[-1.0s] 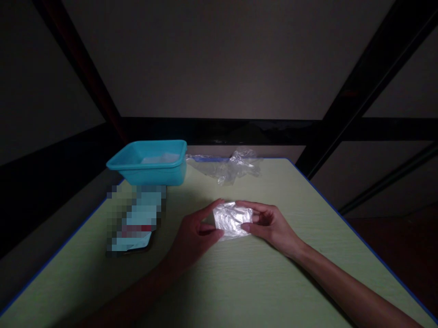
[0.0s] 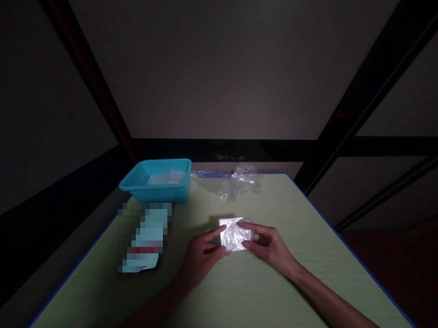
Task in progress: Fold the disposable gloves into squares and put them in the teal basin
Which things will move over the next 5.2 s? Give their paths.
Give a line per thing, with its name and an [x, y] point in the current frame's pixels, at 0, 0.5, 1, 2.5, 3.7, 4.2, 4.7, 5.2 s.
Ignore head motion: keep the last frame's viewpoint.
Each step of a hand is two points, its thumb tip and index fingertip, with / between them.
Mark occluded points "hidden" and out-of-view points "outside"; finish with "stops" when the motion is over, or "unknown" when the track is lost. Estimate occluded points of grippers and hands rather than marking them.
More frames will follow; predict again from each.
folded clear disposable glove: [235, 234] [231, 224] [189, 182] [155, 182] stops
left hand: [227, 249]/[223, 227] [222, 237]/[221, 216] [180, 191]/[178, 176] [161, 193]/[166, 192] stops
right hand: [242, 246]/[235, 226] [235, 233]/[230, 215] [193, 189]/[190, 178] [150, 178]/[154, 175] [151, 182]/[152, 173] [149, 178]/[153, 175] [149, 176]/[152, 171] [157, 177]/[153, 175]

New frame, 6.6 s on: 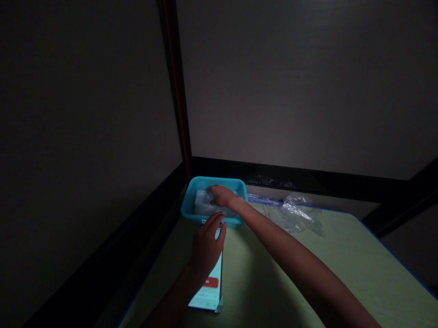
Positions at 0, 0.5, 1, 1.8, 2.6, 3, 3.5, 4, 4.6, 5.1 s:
left hand: [224, 222]/[226, 216] [223, 222]/[226, 216] [222, 223]/[227, 216] [221, 223]/[227, 217] [220, 224]/[228, 215] [220, 224]/[227, 215] [220, 224]/[226, 214] [220, 226]/[226, 210] [223, 226]/[228, 207] [266, 249]/[273, 238]
right hand: [208, 200]/[207, 194] [207, 197]/[200, 192] [204, 207]/[202, 203] [202, 208]/[200, 202] [218, 208]/[200, 203] [218, 204]/[203, 201] [219, 200]/[209, 204] [223, 191]/[212, 195] [284, 195]/[272, 198] [307, 241]/[292, 230]

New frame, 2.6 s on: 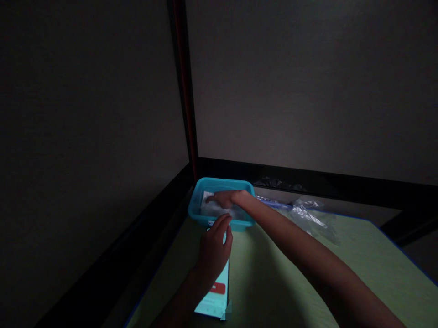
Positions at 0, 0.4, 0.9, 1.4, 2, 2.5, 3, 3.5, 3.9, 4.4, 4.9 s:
loose clear disposable glove: [281, 211] [281, 211] [281, 211] [281, 211] [281, 211] [281, 211] [288, 224] [305, 226] [390, 320] outside outside
left hand: [226, 226]/[234, 218] [226, 226]/[234, 218] [226, 227]/[233, 216] [226, 228]/[232, 213] [229, 229]/[235, 209] [274, 255]/[282, 243] [276, 235]/[280, 222] [281, 226]/[280, 205] [347, 283]/[334, 248] [276, 252]/[278, 250] [286, 268]/[281, 258]
right hand: [224, 210]/[206, 204] [224, 206]/[209, 202] [225, 202]/[215, 205] [230, 193]/[219, 196] [294, 198]/[281, 201] [319, 248]/[302, 236] [321, 244]/[309, 232] [339, 255]/[325, 241] [342, 265]/[326, 234] [369, 292]/[328, 256] [349, 312]/[331, 283]

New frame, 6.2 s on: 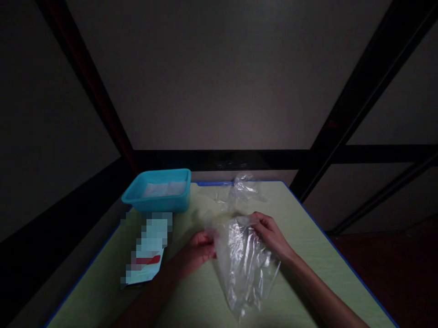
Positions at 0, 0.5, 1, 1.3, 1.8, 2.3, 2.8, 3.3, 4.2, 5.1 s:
loose clear disposable glove: [244, 260] [247, 261] [244, 262] [244, 264] [242, 267] [243, 267] [242, 257] [241, 255] [231, 258] [232, 256]
left hand: [215, 249]/[218, 237] [213, 233]/[209, 234] [211, 236]/[202, 235] [210, 236]/[202, 235] [210, 236]/[202, 235] [208, 236]/[202, 234] [208, 235]/[201, 233] [208, 236]/[202, 235] [197, 217]/[215, 223] [204, 238]/[205, 220]
right hand: [246, 220]/[253, 230] [250, 222]/[254, 229] [254, 226]/[257, 233] [256, 228]/[255, 231] [241, 238]/[240, 244] [231, 270]/[233, 270] [235, 315]/[231, 297] [236, 302]/[232, 299] [245, 228]/[250, 226] [252, 231]/[251, 217]

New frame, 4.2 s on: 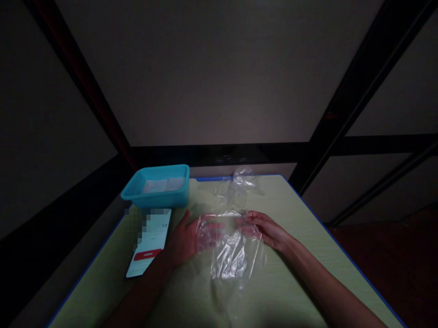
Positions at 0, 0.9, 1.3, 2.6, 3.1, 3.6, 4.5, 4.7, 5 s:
left hand: [197, 211]/[214, 217] [204, 231]/[204, 215] [222, 251]/[221, 230] [194, 228]/[197, 228] [207, 231]/[201, 226] [202, 237]/[208, 232] [218, 244]/[211, 245] [212, 249]/[204, 246] [195, 258]/[190, 255]
right hand: [244, 220]/[248, 218] [251, 223]/[250, 210] [253, 225]/[248, 211] [258, 223]/[251, 209] [258, 223]/[250, 209] [258, 223]/[250, 209] [258, 222]/[250, 209] [260, 223]/[251, 208] [264, 228]/[256, 211]

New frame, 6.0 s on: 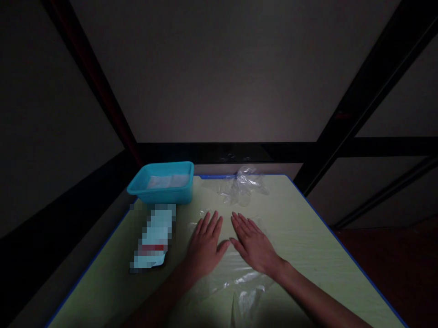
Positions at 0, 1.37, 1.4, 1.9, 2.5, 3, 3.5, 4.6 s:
loose clear disposable glove: [230, 260] [233, 245] [233, 245] [235, 247] [235, 253] [235, 253] [234, 253] [239, 251]
left hand: [228, 241]/[225, 219] [241, 273]/[241, 243] [240, 275]/[241, 244] outside/[242, 266] [236, 301]/[245, 290] [236, 303]/[243, 294] [226, 307]/[238, 304] [224, 271]/[231, 269]
right hand: [231, 240]/[228, 219] [242, 250]/[230, 230] [240, 251]/[231, 230] [242, 260]/[238, 232] [242, 260]/[237, 232] [242, 259]/[237, 232] [248, 270]/[241, 233] [243, 307]/[245, 314]

